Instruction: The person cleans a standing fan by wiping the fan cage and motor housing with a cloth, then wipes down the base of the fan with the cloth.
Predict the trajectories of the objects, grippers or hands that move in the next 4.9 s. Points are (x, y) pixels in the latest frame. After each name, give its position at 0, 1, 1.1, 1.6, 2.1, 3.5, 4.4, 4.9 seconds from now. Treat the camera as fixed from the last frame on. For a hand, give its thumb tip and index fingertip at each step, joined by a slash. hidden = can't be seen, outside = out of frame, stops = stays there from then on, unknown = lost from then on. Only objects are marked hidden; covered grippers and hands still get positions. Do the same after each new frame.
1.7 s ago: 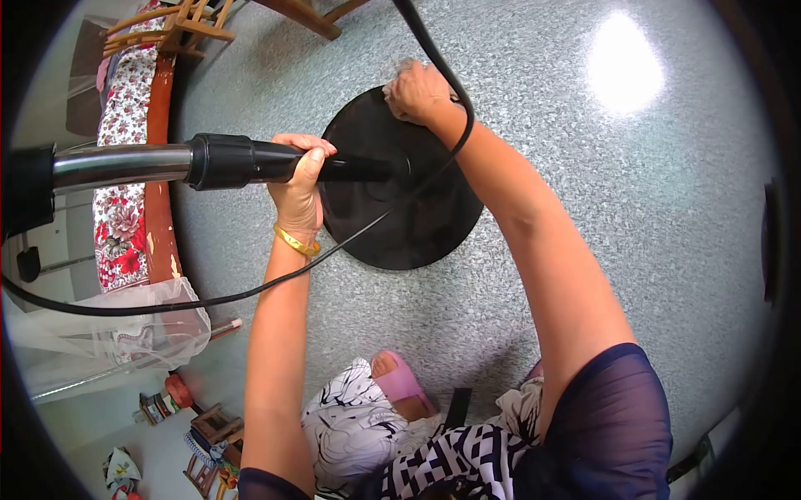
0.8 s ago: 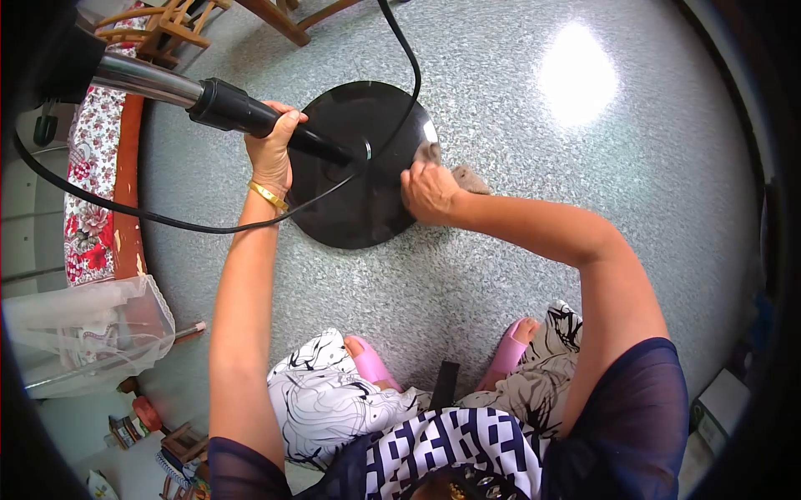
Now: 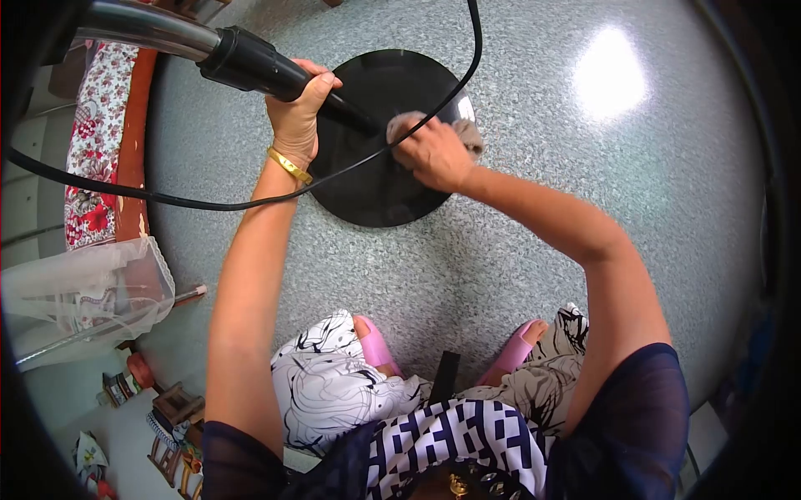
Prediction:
grey-brown cleaning cloth: (432, 134) (427, 59) (461, 60) (411, 50) (417, 94) (463, 111) (431, 108) (392, 165)
left hand: (331, 75)/(315, 68) (334, 77)/(320, 73) (334, 77)/(320, 73) (335, 79)/(322, 73) (337, 77)/(322, 69) (330, 74)/(320, 66) (330, 78)/(319, 67) (334, 91)/(329, 72)
right hand: (415, 162)/(398, 145) (405, 55)/(406, 52) (436, 49)/(437, 46) (379, 65)/(371, 62) (402, 120)/(389, 113) (452, 136)/(446, 118) (432, 136)/(424, 112) (357, 189)/(357, 174)

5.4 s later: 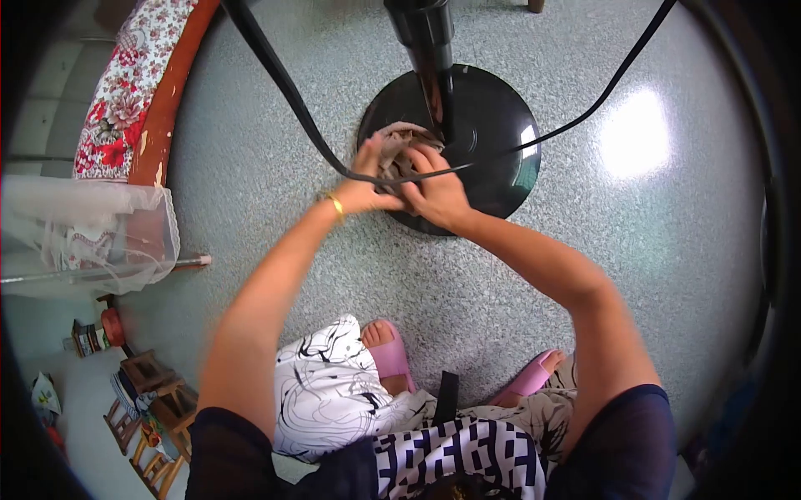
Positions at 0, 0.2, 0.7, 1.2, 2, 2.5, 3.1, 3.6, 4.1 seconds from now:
grey-brown cleaning cloth: (400, 152) (410, 166) (412, 118) (477, 86) (381, 100) (380, 164) (419, 125) (469, 79) (383, 130)
left hand: (399, 206)/(378, 132) (413, 192)/(400, 137) (410, 112)/(426, 87) (474, 79)/(497, 62) (370, 103)/(369, 84) (365, 181)/(381, 156) (415, 115)/(432, 106) (458, 83)/(473, 66) (375, 113)/(379, 92)
right hand: (405, 184)/(409, 152) (484, 174)/(491, 139) (477, 173)/(494, 133) stops

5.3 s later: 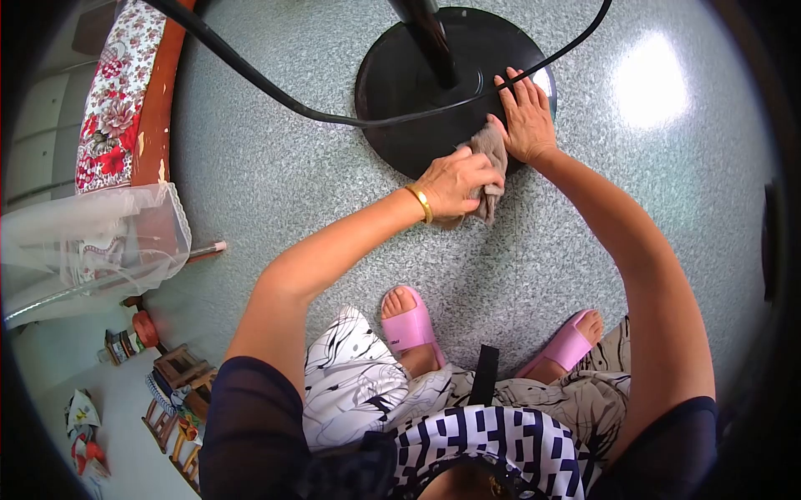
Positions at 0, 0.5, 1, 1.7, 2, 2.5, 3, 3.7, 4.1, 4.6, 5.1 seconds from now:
grey-brown cleaning cloth: (486, 169) (379, 103) (384, 77) (431, 204) (412, 152) (395, 76) (423, 94) (454, 182) (391, 103) (369, 74) (365, 116)
left hand: (472, 201)/(496, 185) (364, 95)/(359, 78) (395, 89)/(383, 58) (419, 232)/(448, 206) (406, 171)/(417, 141) (415, 66)/(426, 45) (421, 101)/(428, 77) (447, 212)/(475, 207) (387, 115)/(398, 83) (369, 53)/(370, 43) (364, 116)/(357, 83)

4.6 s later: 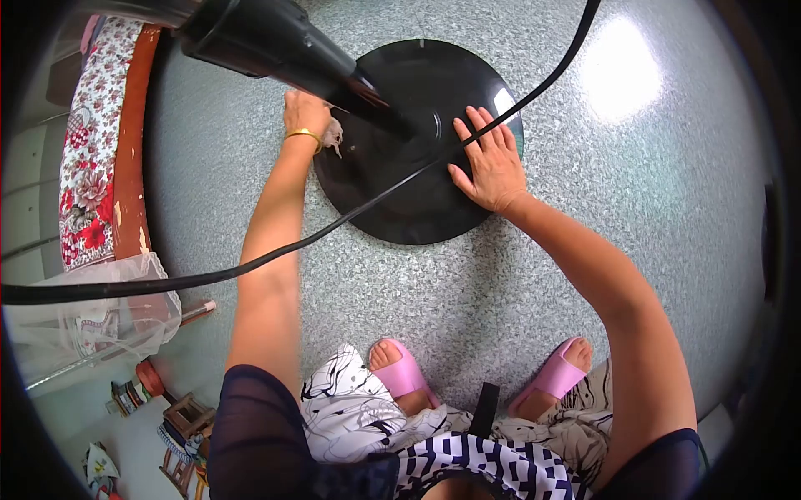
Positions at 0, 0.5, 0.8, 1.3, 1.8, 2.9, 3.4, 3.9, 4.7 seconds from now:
grey-brown cleaning cloth: (325, 129) (326, 177) (351, 233) (443, 281) (407, 225) (445, 207) (382, 189) (341, 162) (450, 145)
left hand: (322, 106)/(322, 94) (325, 176)/(313, 143) (351, 234)/(338, 207) (442, 261)/(451, 256) (381, 432)/(388, 383) (429, 492)/(463, 458) (403, 486)/(426, 457) (387, 489)/(402, 461) (432, 498)/(454, 467)
right hand: (453, 166)/(461, 121) (452, 164)/(460, 121) (452, 164)/(459, 121) (454, 250)/(466, 205) (408, 222)/(384, 198) (465, 230)/(450, 225) (399, 203)/(380, 202) (339, 179)/(326, 167) (455, 165)/(438, 154)

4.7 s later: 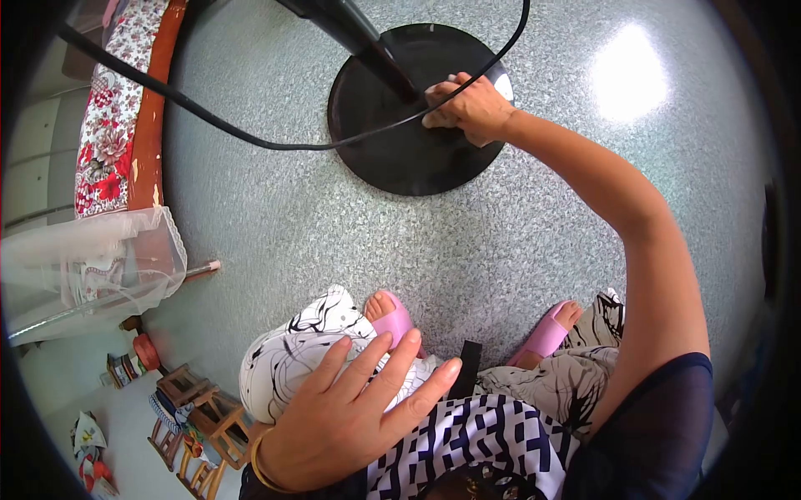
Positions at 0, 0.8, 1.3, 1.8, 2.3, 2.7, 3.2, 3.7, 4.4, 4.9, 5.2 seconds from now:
grey-brown cleaning cloth: (448, 107) (423, 50) (451, 79) (412, 123) (376, 67) (365, 110) (437, 99) (367, 18) (426, 104) (440, 71) (413, 48)
left hand: (417, 412)/(440, 368) (393, 405)/(422, 354) (412, 428)/(436, 378) (401, 430)/(423, 380) (378, 405)/(401, 358) (391, 418)/(428, 369) (412, 428)/(447, 376) (419, 425)/(453, 368) (416, 414)/(452, 357) (403, 420)/(427, 357) (393, 404)/(415, 342)
right hand: (452, 125)/(438, 115) (410, 70)/(403, 68) (433, 91)/(433, 83) (397, 145)/(397, 136) (363, 62)/(375, 55) (363, 127)/(361, 117) (442, 100)/(431, 80) (371, 66)/(349, 7) (432, 125)/(414, 107) (446, 100)/(431, 83) (414, 66)/(409, 59)

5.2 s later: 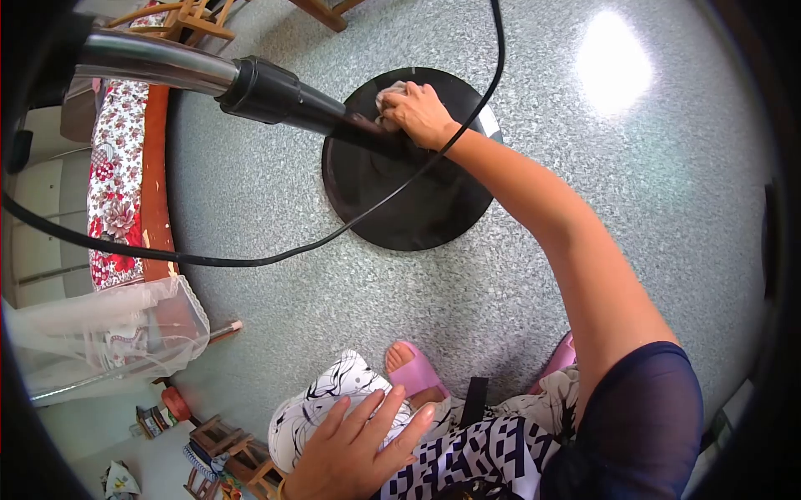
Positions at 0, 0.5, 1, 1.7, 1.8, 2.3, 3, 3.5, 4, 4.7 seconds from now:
grey-brown cleaning cloth: (394, 102) (398, 84) (449, 70) (495, 138) (494, 156) (467, 244) (470, 144) (416, 97) (406, 78) (463, 97)
left hand: (411, 457)/(423, 408) (403, 449)/(416, 399) (413, 466)/(435, 419) (436, 493)/(468, 457) (446, 493)/(466, 454) (450, 496)/(478, 459) (427, 480)/(451, 438) (413, 459)/(424, 408) (406, 445)/(424, 394) outside
right hand: (399, 121)/(393, 114) (383, 87)/(389, 84) (432, 79)/(436, 75) (494, 158)/(484, 137) (495, 179)/(487, 158) (467, 245)/(445, 227) (455, 174)/(435, 150) (405, 118)/(388, 112) (378, 92)/(368, 85) (449, 108)/(431, 96)

